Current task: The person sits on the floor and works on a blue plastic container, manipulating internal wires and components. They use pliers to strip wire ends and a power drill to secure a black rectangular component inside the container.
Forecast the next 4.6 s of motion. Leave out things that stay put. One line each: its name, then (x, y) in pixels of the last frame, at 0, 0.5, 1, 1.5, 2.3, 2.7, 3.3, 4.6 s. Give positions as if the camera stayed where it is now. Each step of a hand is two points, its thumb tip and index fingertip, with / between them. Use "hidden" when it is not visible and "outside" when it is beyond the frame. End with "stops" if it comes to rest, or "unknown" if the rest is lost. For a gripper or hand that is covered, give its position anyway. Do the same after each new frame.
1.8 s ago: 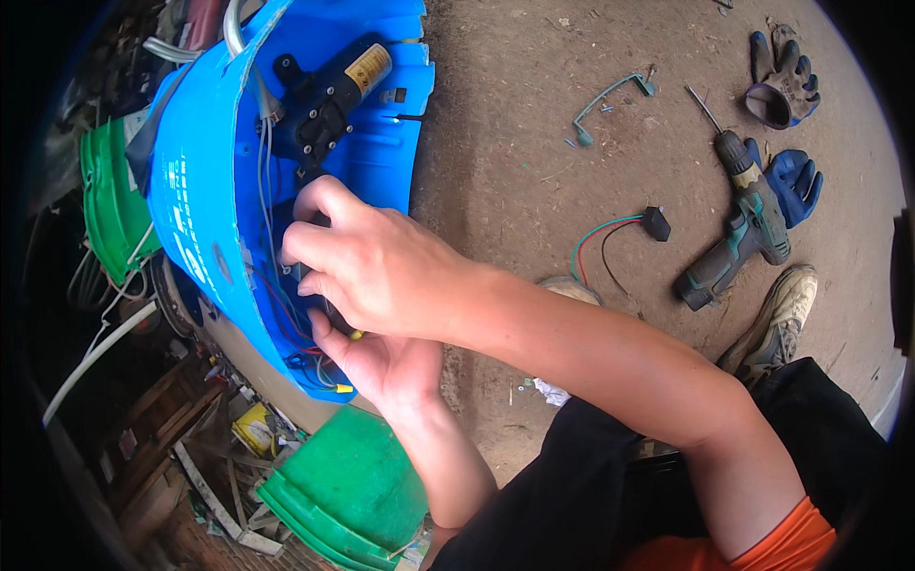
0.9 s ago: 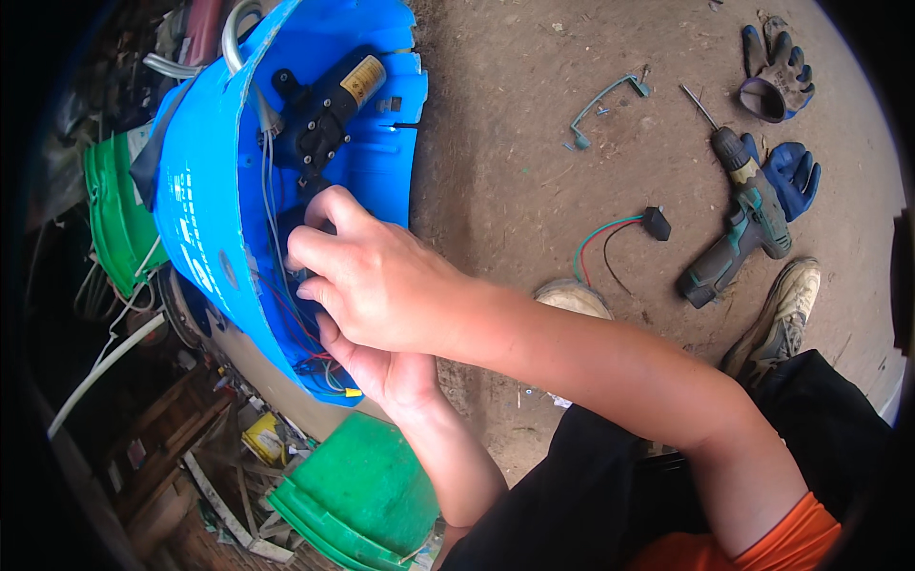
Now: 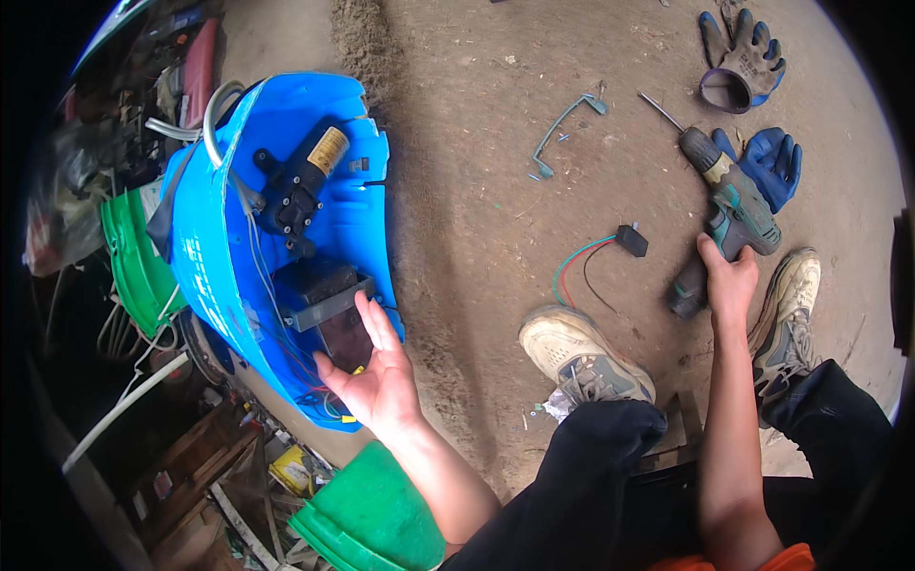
teal cordless power drill: (735, 204) (611, 276) (474, 405) (473, 392) (457, 403) (457, 402) (456, 401) (672, 256)
left hand: (313, 359)/(347, 305) (315, 359)/(343, 308) (319, 363)/(355, 306) (319, 360)/(360, 303) (316, 363)/(360, 306) (315, 363)/(359, 306) (323, 361)/(354, 310) (478, 344)/(448, 303)
right hand: (705, 237)/(722, 249) (590, 365)/(588, 270) (504, 426)/(494, 376) (499, 444)/(507, 374) (491, 434)/(487, 381) (489, 425)/(495, 384) (483, 431)/(478, 380) (647, 319)/(660, 259)

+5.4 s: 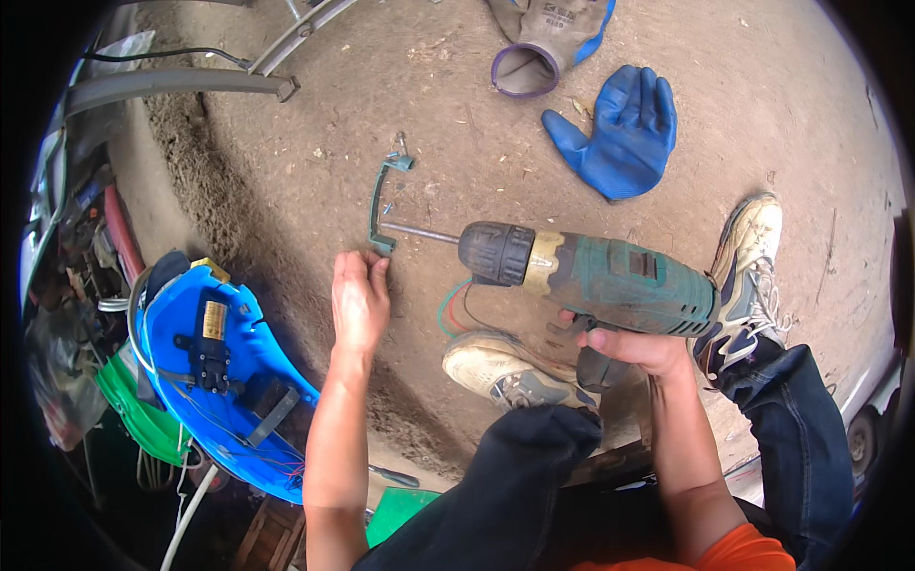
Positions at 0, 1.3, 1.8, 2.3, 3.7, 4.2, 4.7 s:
teal cordless power drill: (600, 281) (495, 349) (436, 363) (421, 365) (570, 215) (577, 212) (577, 212)
small metal screw: hidden (323, 341) (309, 349) (291, 335) (370, 272) stops
left hand: (380, 260)/(371, 262) (309, 389)/(294, 352) (300, 425)/(278, 398) (290, 404)/(271, 383) (304, 417)/(287, 393) (306, 406)/(291, 392) (307, 406)/(297, 401)
right hand: (590, 340)/(584, 282) (517, 396)/(516, 355) (445, 422)/(455, 375) (415, 425)/(428, 382) (571, 292)/(605, 291) (311, 469)/(325, 434) (311, 466)/(323, 442)

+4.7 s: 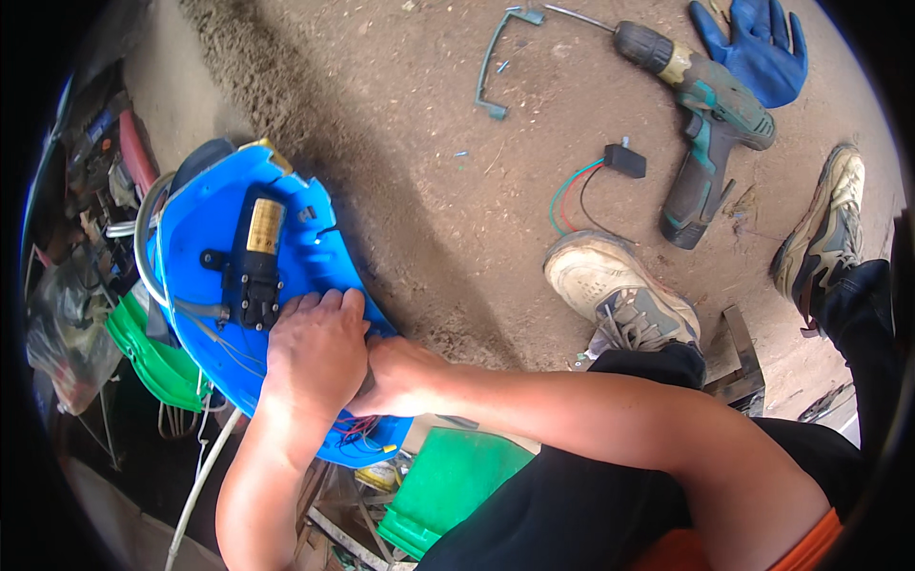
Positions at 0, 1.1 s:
left hand: (362, 325)/(349, 320) (346, 338)/(327, 296)
right hand: (360, 406)/(375, 374) (454, 171)/(462, 164)

